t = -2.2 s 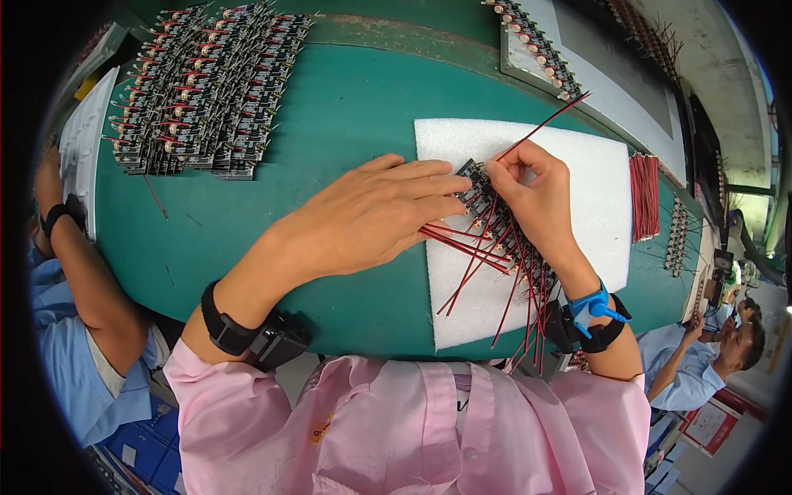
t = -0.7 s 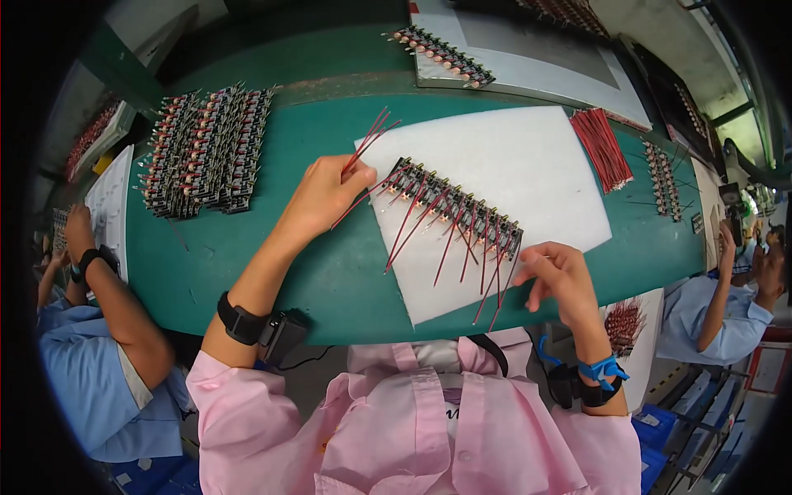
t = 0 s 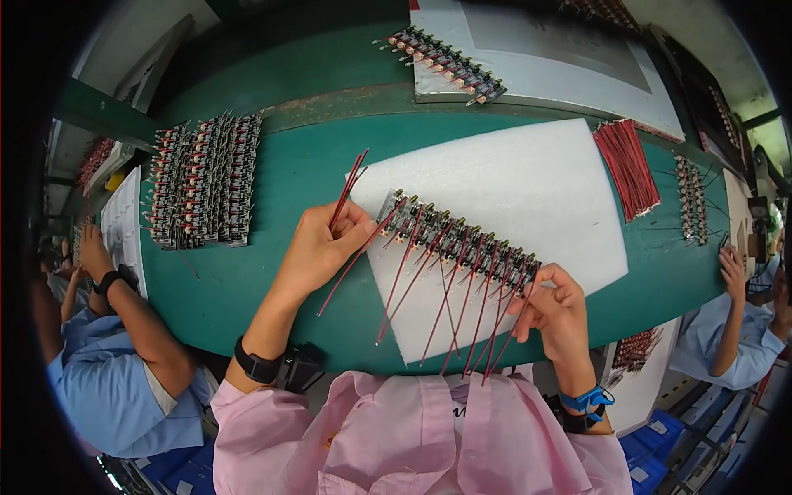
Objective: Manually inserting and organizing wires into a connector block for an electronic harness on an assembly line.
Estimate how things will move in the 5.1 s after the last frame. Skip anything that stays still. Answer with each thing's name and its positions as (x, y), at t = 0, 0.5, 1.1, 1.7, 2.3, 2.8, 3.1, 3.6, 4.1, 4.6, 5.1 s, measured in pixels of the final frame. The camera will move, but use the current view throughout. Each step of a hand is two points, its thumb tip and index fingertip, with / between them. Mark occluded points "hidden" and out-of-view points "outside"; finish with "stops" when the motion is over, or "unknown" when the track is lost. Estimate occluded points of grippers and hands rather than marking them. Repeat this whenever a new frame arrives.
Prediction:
circuit board strip: (460, 243) (474, 241) (486, 247) (659, 294) (727, 251) (756, 236) (771, 258) (715, 219) (706, 208) (712, 210) (712, 210)
small bunch of red wires: (346, 196) (349, 207) (363, 227) (427, 175) (384, 153) (393, 148) (400, 147) (413, 148) (418, 155) (385, 176) (362, 196)
single red wire: (359, 256) (382, 285) (400, 300) hidden hidden hidden hidden hidden hidden hidden hidden
left hand: (372, 226)/(367, 234) (383, 245)/(377, 251) (400, 266)/(391, 270) (458, 221)/(445, 229) (415, 186)/(401, 202) (422, 181)/(411, 197) (429, 179)/(415, 195) (442, 181)/(429, 196) (447, 186)/(431, 204) (432, 212)/(413, 226) (409, 227)/(395, 240)
right hand: (531, 287)/(531, 290) (555, 271)/(552, 272) (569, 266)/(561, 268) (678, 341)/(672, 341) (722, 290)/(720, 288) (747, 283)/(746, 280) (762, 304)/(761, 301) (717, 259)/(715, 258) (713, 250)/(708, 249) (725, 269)/(718, 259) (716, 238)/(711, 230)

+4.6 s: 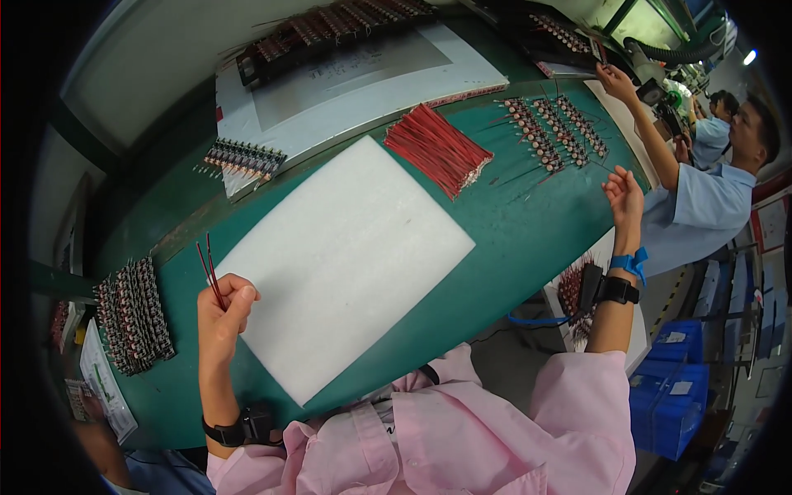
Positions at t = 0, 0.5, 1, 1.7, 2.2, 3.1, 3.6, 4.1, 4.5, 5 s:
circuit board strip: (244, 157) (244, 157) (244, 157) (244, 157) (244, 157) (260, 211) (294, 300) (276, 307) stops
small bunch of red wires: (213, 275) (208, 294) (198, 299) (167, 354) (181, 268) (205, 171) (235, 262) (228, 301) (249, 332) (261, 322)
left hand: (251, 286)/(251, 300) (243, 303)/(245, 315) (231, 306)/(240, 321) (187, 370)/(195, 373) (181, 293)/(179, 297) (208, 196)/(201, 203) (240, 294)/(232, 298) (247, 310)/(278, 321) (256, 339)/(298, 330) outside
right hand: (629, 172)/(616, 167) (597, 150)/(589, 146) (634, 156)/(626, 152) (271, 361)/(292, 366) (298, 143)/(309, 152) (323, 226)/(328, 238) (362, 311)/(373, 321) (324, 345)/(331, 353) (304, 367)/(305, 366) (383, 270)/(380, 276)

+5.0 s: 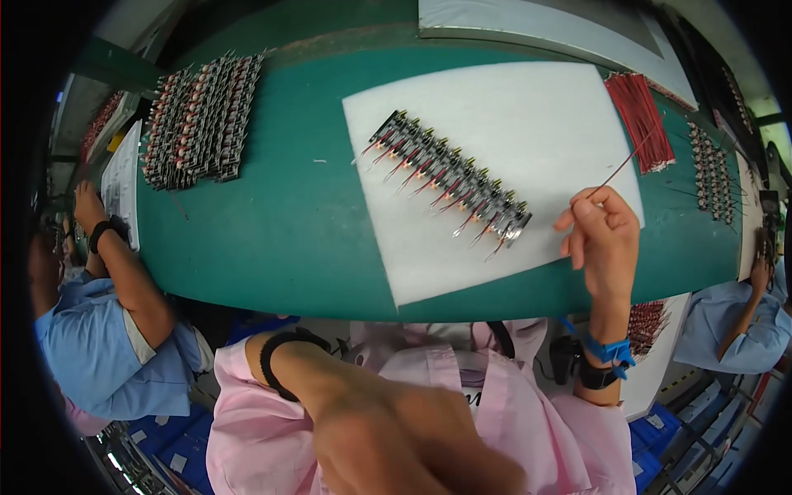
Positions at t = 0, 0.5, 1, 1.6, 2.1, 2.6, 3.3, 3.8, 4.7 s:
small bunch of red wires: (439, 175) (480, 170) (526, 192) (522, 220) (523, 217) (508, 256) (499, 273) stops
single red wire: (625, 163) (608, 165) (583, 169) (573, 156) (582, 183) (601, 170) (581, 174) (566, 188) (579, 205)
left hand: outside (490, 220)/(479, 245) (506, 223)/(498, 218) (497, 236)/(495, 230) (494, 235)/(492, 227) (462, 249)/(454, 231) (455, 253)/(469, 233) (452, 255)/(469, 234) (450, 259)/(467, 237)
right hand: (579, 197)/(568, 201) (554, 200)/(545, 201) (524, 210)/(521, 208) (518, 226)/(513, 224) (507, 231)/(509, 224) (548, 212)/(552, 213) (535, 212)/(541, 213) stops

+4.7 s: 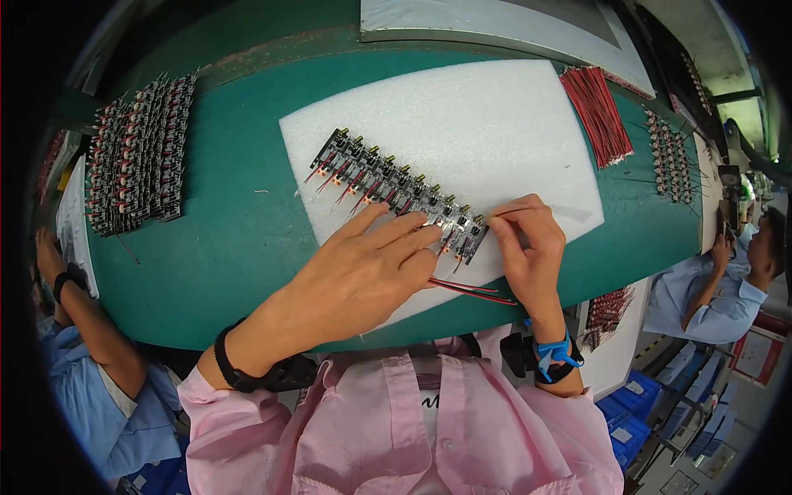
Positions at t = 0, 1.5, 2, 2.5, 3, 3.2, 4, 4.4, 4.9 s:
circuit board strip: (401, 191) hidden (402, 188) (400, 187) (400, 188) (402, 188) (373, 170) stops
small bunch of red wires: (465, 290) hidden (450, 278) (451, 278) (456, 280) (433, 282) (481, 104) (465, 107) (475, 134)
single red wire: (540, 209) (513, 165) (503, 173) (499, 172) (504, 233) (497, 244) (463, 295) stops
single red wire: hidden hidden hidden hidden hidden hidden hidden (472, 105) (543, 135)
right hand: (498, 221)/(502, 220) (488, 214)/(493, 213) (491, 216)/(496, 215) (492, 216)/(497, 215) (492, 222)/(495, 217) (492, 224)/(494, 215) (476, 195)/(471, 189) (473, 190)/(470, 197) (510, 169)/(507, 176)

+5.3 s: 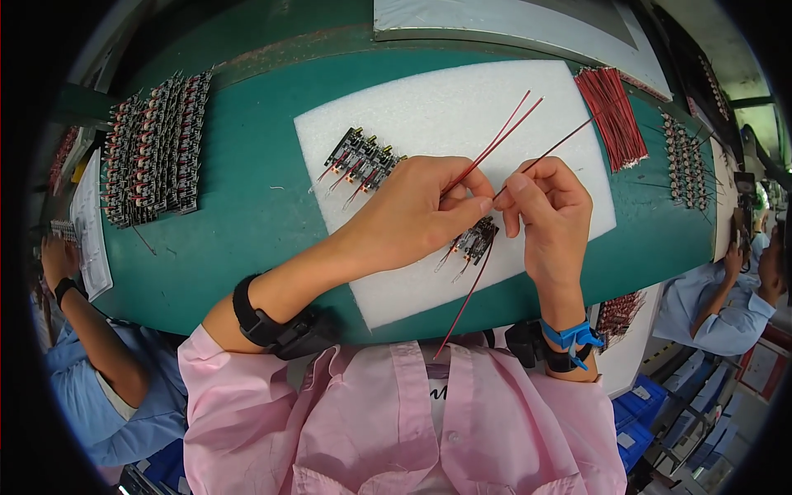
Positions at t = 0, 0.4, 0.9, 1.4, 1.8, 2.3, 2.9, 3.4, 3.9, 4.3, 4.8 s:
circuit board strip: (384, 170) (384, 170) (384, 170) (384, 170) (408, 184) stops
small bunch of red wires: (488, 148) (486, 153) (507, 167) (498, 210) (466, 281) (457, 295) (456, 294) (447, 292) (449, 290) (447, 288) (437, 287)
single red wire: (544, 155) (561, 154) (559, 179) (544, 168) (541, 170) (534, 194) (511, 210) (507, 225) (521, 209) (502, 219) (499, 230)
left hand: (483, 205)/(476, 211) (478, 208)/(472, 215) (472, 209)/(465, 211) (439, 214)/(434, 208) (402, 263)/(399, 252) (391, 276)/(389, 267) (389, 275)/(385, 267) (383, 275)/(380, 270) (381, 272)/(381, 267) (379, 272)/(382, 269) (374, 264)/(369, 262)
right hand: (515, 176)/(516, 182) (495, 195)/(495, 197) (491, 208)/(494, 205) (494, 217)/(503, 215) (493, 216)/(501, 215) (495, 216)/(500, 210) (495, 216)/(498, 209) (493, 219)/(496, 210) (496, 213)/(498, 206) (496, 215)/(498, 206) (495, 221)/(496, 211)

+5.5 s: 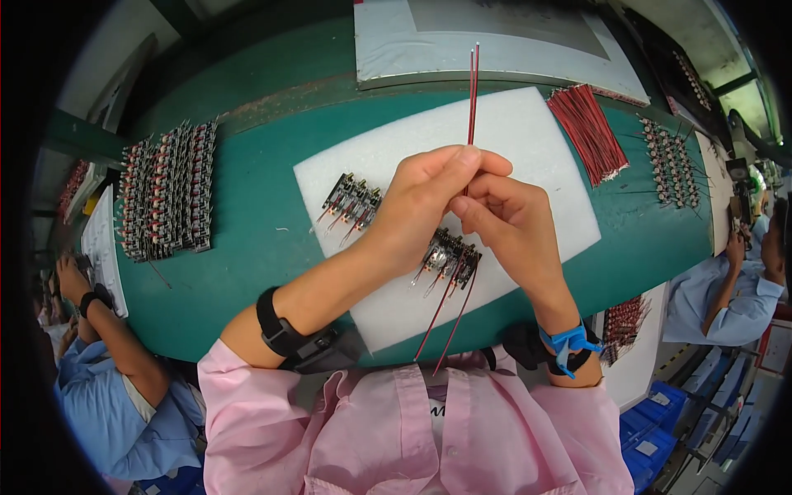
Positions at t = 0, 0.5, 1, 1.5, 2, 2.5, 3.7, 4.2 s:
circuit board strip: (427, 245) (427, 245) (427, 245) (427, 245) (427, 245) (401, 224) (397, 218) (402, 223)
small bunch of red wires: (473, 118) (460, 138) (474, 176) (476, 199) (460, 252) (443, 304) (428, 285) (428, 322)
single red wire: hidden (514, 130) (517, 135) (530, 169) (512, 182) (504, 174) (506, 214) (505, 187)
left hand: (464, 144)/(493, 169) (444, 168)/(457, 188) (458, 217)/(453, 224) (450, 222)/(441, 222) (400, 253)/(388, 254) (389, 306)/(381, 293) (366, 294)/(364, 280) (380, 309)/(376, 298)
right hand: (461, 201)/(458, 206) (476, 183)/(476, 194) (475, 187)/(477, 198) (466, 223)/(469, 218) (466, 232)/(468, 229) (464, 233)/(475, 234) (472, 235)/(473, 230) (466, 230)/(471, 229)

